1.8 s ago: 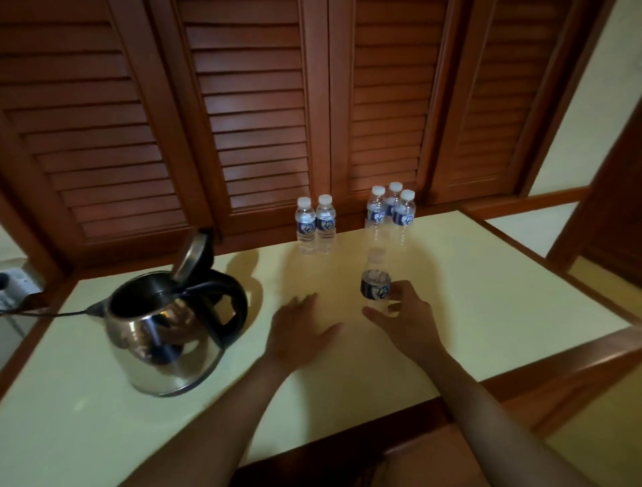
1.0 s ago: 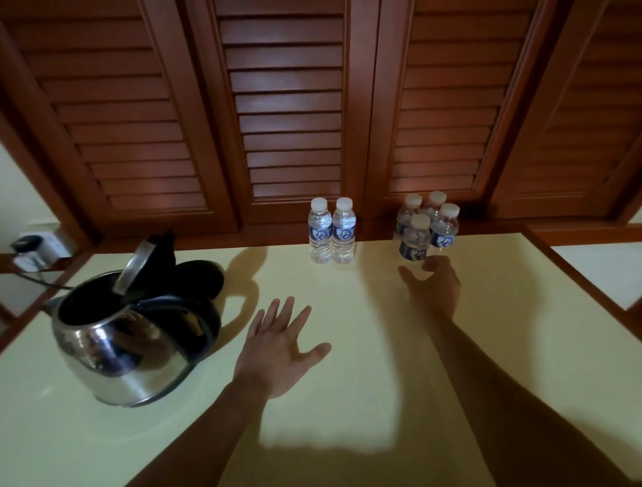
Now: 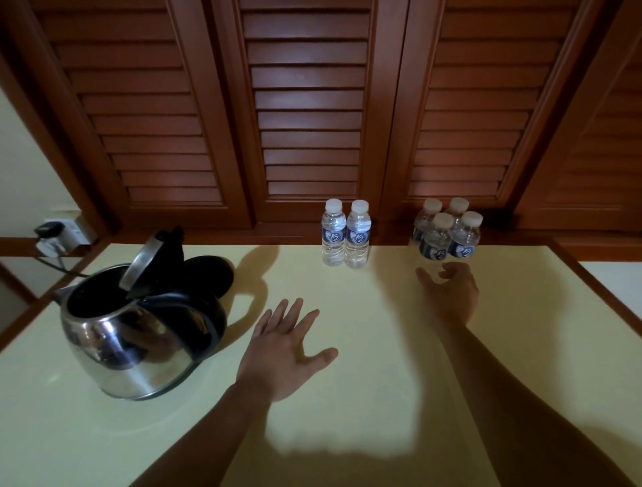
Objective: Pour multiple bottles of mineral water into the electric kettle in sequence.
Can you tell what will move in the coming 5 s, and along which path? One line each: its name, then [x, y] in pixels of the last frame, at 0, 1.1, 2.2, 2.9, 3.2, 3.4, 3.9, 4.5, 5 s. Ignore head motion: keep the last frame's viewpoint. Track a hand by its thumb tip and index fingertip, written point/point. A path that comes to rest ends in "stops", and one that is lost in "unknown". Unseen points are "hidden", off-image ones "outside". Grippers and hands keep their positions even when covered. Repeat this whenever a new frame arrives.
small clear water bottle with blue label: [357, 234] [361, 239] [138, 410] [58, 406] [51, 403] [54, 399] [89, 387] [66, 368] [51, 276]
left hand: [334, 350]/[316, 305] [332, 348]/[314, 304] [138, 452]/[122, 417] [52, 453]/[15, 429] [49, 450]/[32, 419] [48, 445]/[40, 411] [43, 442]/[50, 392] [30, 416]/[24, 383] [8, 322]/outside
right hand: [423, 269]/[444, 267] [359, 218]/[369, 216] [43, 408]/[98, 390] outside outside outside [134, 428]/[156, 421] [165, 410]/[200, 390] [165, 410]/[200, 388]

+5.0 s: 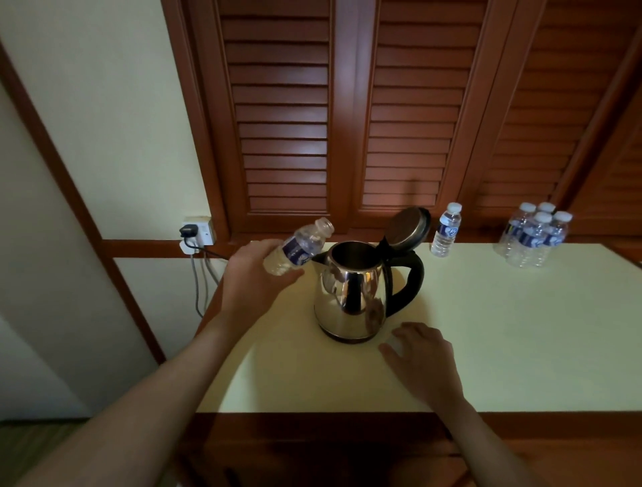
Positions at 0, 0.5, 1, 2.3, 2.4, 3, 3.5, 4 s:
small clear water bottle with blue label: [298, 248] [305, 243] [304, 241] [312, 232] [312, 232] [319, 227] [330, 230] [301, 258]
left hand: [301, 274]/[286, 246] [289, 263]/[282, 228] [291, 252]/[284, 218] [292, 241]/[293, 206] [291, 238]/[293, 204] [295, 228]/[307, 195] [303, 224]/[328, 202] [305, 277]/[283, 253]

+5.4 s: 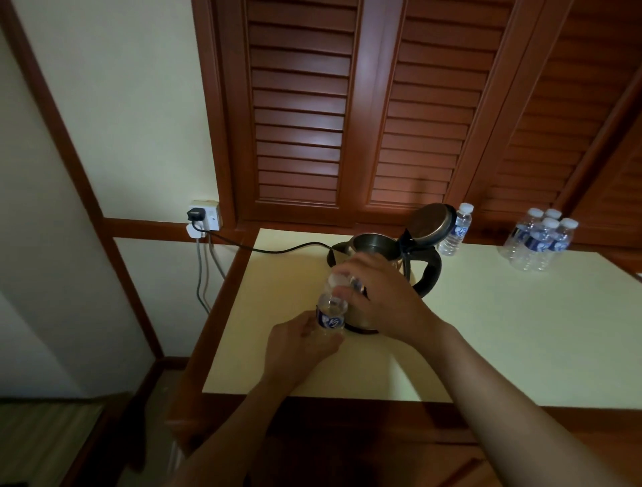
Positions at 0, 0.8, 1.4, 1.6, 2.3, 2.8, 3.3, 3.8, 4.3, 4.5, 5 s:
small clear water bottle with blue label: [332, 312] [331, 313] [331, 312] [331, 312] [462, 304] [576, 300] [584, 269] [574, 258] stops
left hand: [343, 335]/[328, 325] [343, 336]/[327, 324] [344, 337]/[327, 324] [345, 335]/[326, 320] [464, 346]/[442, 308] [512, 312]/[474, 284] [504, 308]/[463, 279] stops
right hand: [334, 286]/[330, 272] [317, 288]/[342, 281] [320, 285]/[338, 278] [320, 284]/[336, 277] [463, 326]/[465, 314] [565, 318]/[575, 307] [572, 283]/[584, 274] [567, 273]/[575, 264] [564, 273]/[573, 264] [565, 283]/[580, 270] [483, 239]/[488, 228]

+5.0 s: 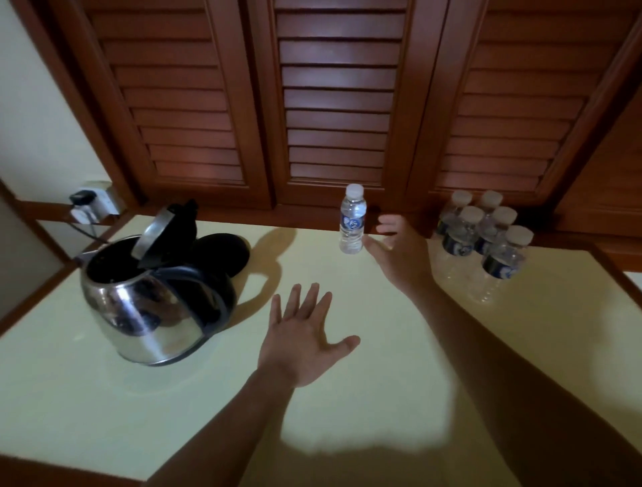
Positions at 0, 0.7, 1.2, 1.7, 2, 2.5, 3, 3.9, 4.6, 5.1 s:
small clear water bottle with blue label: [352, 219] [355, 229] [347, 305] [187, 370] [96, 372] [59, 368] [64, 366] [93, 357] [45, 278] [75, 230]
left hand: [355, 336]/[328, 288] [354, 334]/[328, 286] [348, 347]/[318, 292] [190, 411]/[188, 361] [96, 413]/[110, 357] [66, 405]/[58, 364] [70, 404]/[74, 358] [66, 400]/[70, 353] [26, 313]/[10, 276] [39, 261]/[30, 219]
right hand: [362, 237]/[378, 221] [344, 220]/[353, 217] [331, 299]/[348, 278] [123, 392]/[162, 346] [7, 346]/[62, 335] outside/[8, 343] outside/[15, 345] [170, 387]/[185, 380] [200, 376]/[228, 364] [200, 378]/[223, 366]

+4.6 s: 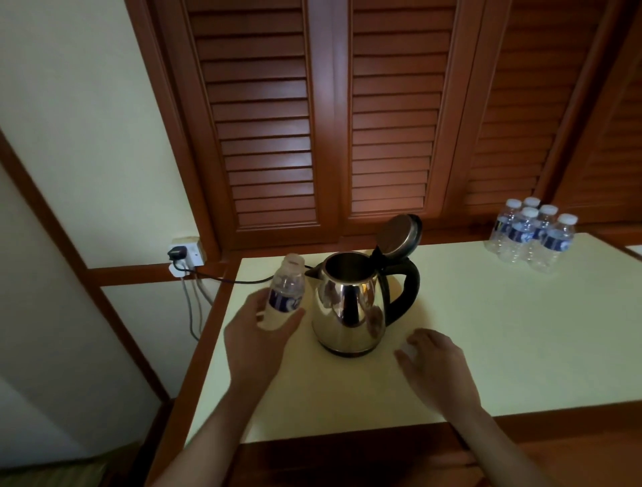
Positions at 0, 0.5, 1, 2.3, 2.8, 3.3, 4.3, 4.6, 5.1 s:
small clear water bottle with blue label: [284, 293] [294, 255] [301, 251] [305, 243] [307, 243] [318, 242] [313, 342] stops
left hand: [301, 314]/[275, 291] [286, 279]/[279, 248] [287, 266]/[284, 232] [283, 250]/[290, 222] [281, 251]/[292, 221] [293, 241]/[311, 217] [331, 363]/[311, 337] [332, 372]/[311, 341] [326, 369]/[317, 357]
right hand: [400, 354]/[410, 344] [401, 356]/[410, 345] [401, 355]/[410, 346] [401, 358]/[410, 348] [402, 355]/[409, 347] [402, 354]/[409, 345] [397, 353]/[405, 347] [344, 320]/[343, 302] [314, 313]/[301, 299]

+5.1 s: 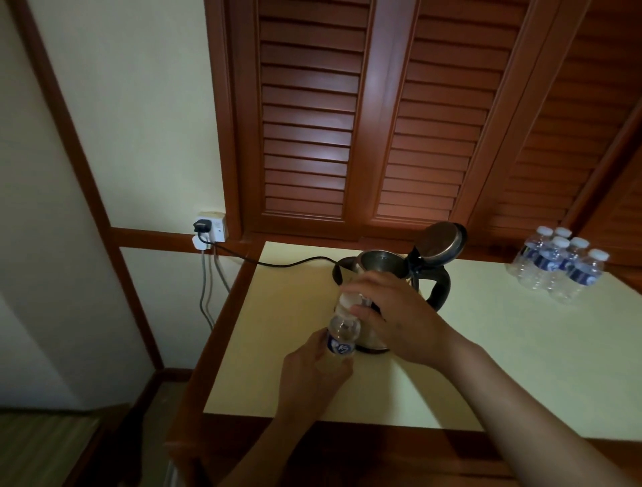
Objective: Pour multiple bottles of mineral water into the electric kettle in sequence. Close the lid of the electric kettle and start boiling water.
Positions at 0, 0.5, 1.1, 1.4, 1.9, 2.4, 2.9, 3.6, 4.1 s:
small clear water bottle with blue label: [342, 334] [343, 339] [346, 339] [349, 341] [447, 332] [598, 307] [580, 286] [566, 277] [565, 277]
left hand: [350, 359]/[342, 347] [349, 365]/[344, 350] [359, 362]/[351, 348] [363, 366]/[350, 339] [465, 371]/[434, 339] [601, 348]/[546, 299] [551, 327]/[505, 298] [551, 325]/[507, 297] [552, 325]/[525, 306]
right hand: [352, 302]/[339, 287] [359, 313]/[333, 305] [331, 305]/[360, 310] [350, 316]/[368, 316] [450, 328]/[455, 307] [590, 322]/[605, 305] [575, 299]/[594, 298] [562, 293]/[579, 294] [560, 308]/[573, 308]

